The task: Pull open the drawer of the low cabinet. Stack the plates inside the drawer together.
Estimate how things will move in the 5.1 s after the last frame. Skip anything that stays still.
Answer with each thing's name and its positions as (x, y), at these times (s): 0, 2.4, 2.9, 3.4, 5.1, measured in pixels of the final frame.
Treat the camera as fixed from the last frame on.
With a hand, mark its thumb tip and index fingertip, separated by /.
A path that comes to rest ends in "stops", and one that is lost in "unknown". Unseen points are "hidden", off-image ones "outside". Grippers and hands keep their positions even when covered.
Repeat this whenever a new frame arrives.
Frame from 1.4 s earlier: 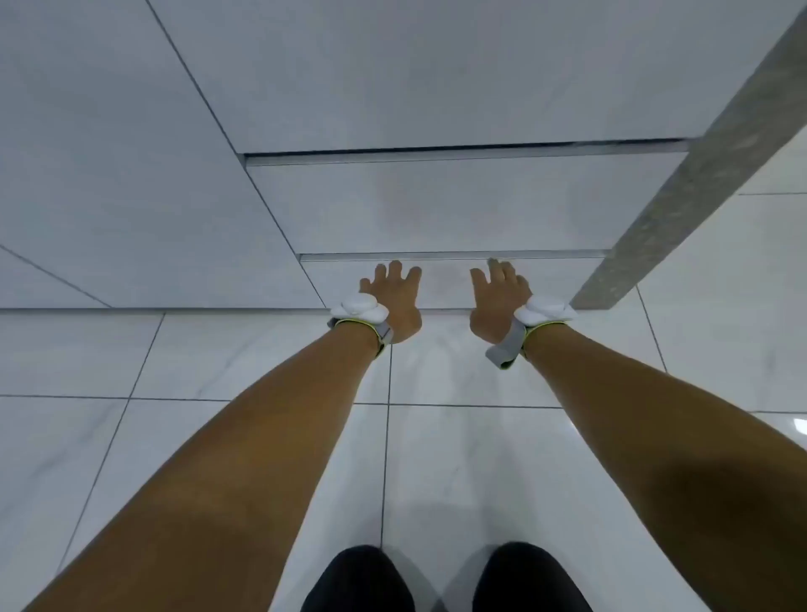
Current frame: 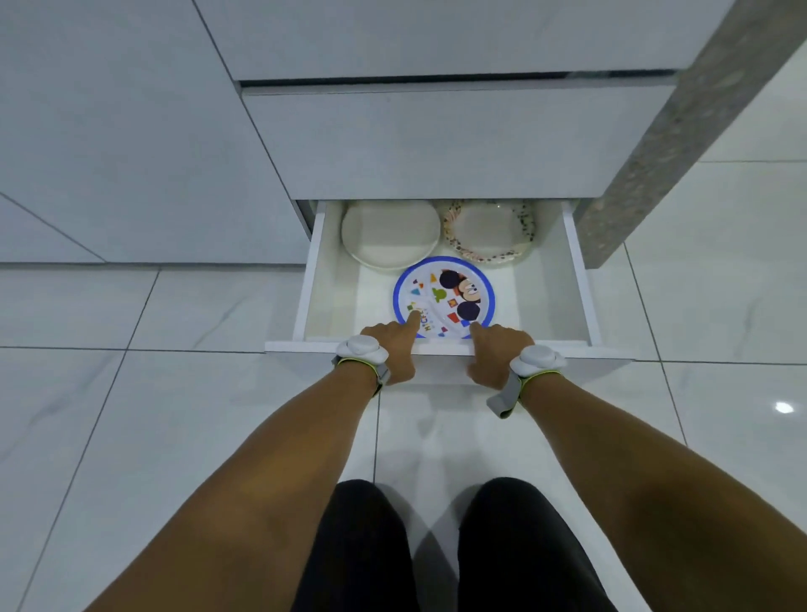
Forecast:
white cabinet drawer: (446, 303) (443, 328) stops
plain white plate: (391, 231) (406, 238) (402, 241) (386, 264) (392, 257)
floral-rimmed plate: (488, 228) (488, 230) (491, 247) (491, 247) (391, 253)
blue-rimmed Mickey Mouse plate: (444, 300) (444, 300) (444, 300) (444, 300) (486, 289)
left hand: (403, 364)/(411, 316) (358, 243)/(361, 251) (352, 240)/(354, 251) (335, 256)/(344, 263) (359, 243)/(354, 257)
right hand: (473, 364)/(475, 335) (504, 256)/(504, 273) (505, 292)/(511, 299) (511, 291)/(515, 287) (524, 288)/(535, 290)

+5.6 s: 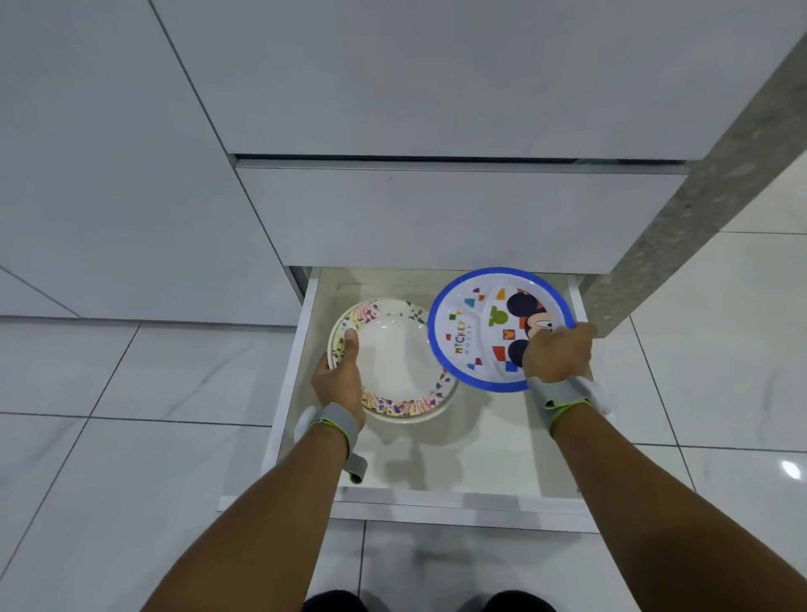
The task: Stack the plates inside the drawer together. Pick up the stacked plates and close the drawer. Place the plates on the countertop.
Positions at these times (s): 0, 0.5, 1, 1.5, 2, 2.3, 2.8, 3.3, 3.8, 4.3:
white cabinet drawer: (444, 410) (444, 410) (444, 410) (452, 415) (447, 369) (446, 332) (448, 321) (451, 305) (445, 300) (445, 300)
plain white plate: (393, 363) (430, 351) (414, 350) (389, 377) (395, 337) (399, 314) (402, 316) (409, 311) (428, 305) (448, 443)
floral-rimmed plate: (395, 357) (432, 347) (416, 347) (390, 374) (397, 331) (401, 307) (403, 311) (410, 307) (429, 299) (452, 432)
blue-rimmed Mickey Mouse plate: (501, 329) (443, 342) (423, 344) (397, 367) (404, 325) (404, 302) (408, 305) (416, 302) (436, 293) (464, 435)
left hand: (353, 329)/(356, 345) (408, 332)/(395, 332) (393, 344)/(376, 338) (364, 380)/(339, 364) (374, 330)/(355, 322) (374, 303)/(355, 296) (374, 305)/(359, 298) (380, 305)/(364, 299) (389, 304)/(363, 281) (375, 468)/(342, 403)
right hand: (552, 336)/(566, 334) (512, 321)/(517, 320) (516, 362)/(501, 378) (479, 552)/(485, 500) (487, 432)/(489, 410) (477, 363)/(484, 346) (511, 335)/(506, 321) (518, 276)/(500, 287) (546, 249)/(489, 268) (608, 393)/(567, 375)

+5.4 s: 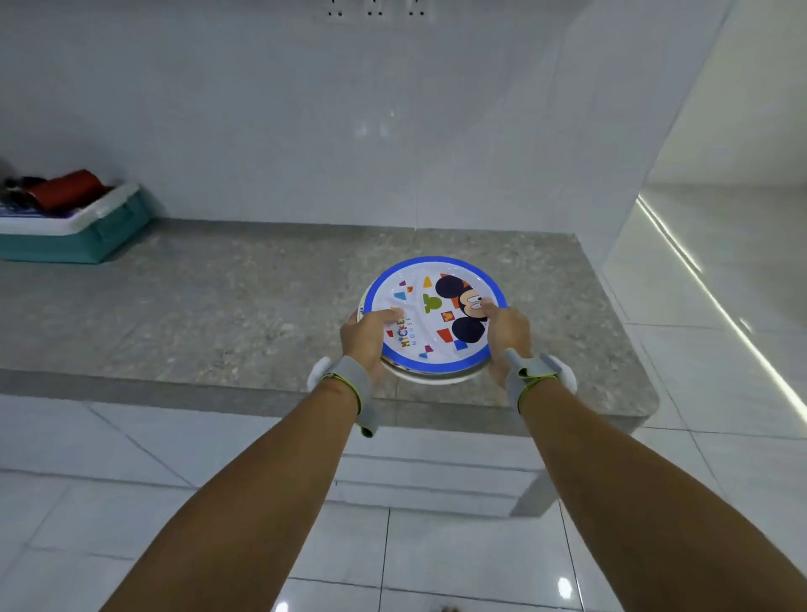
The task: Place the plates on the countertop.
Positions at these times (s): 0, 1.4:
plain white plate: (431, 324) (430, 281)
blue-rimmed Mickey Mouse plate: (435, 314) (431, 275)
left hand: (408, 318)/(395, 309) (409, 269)/(395, 267)
right hand: (480, 304)/(478, 312) (465, 265)/(474, 278)

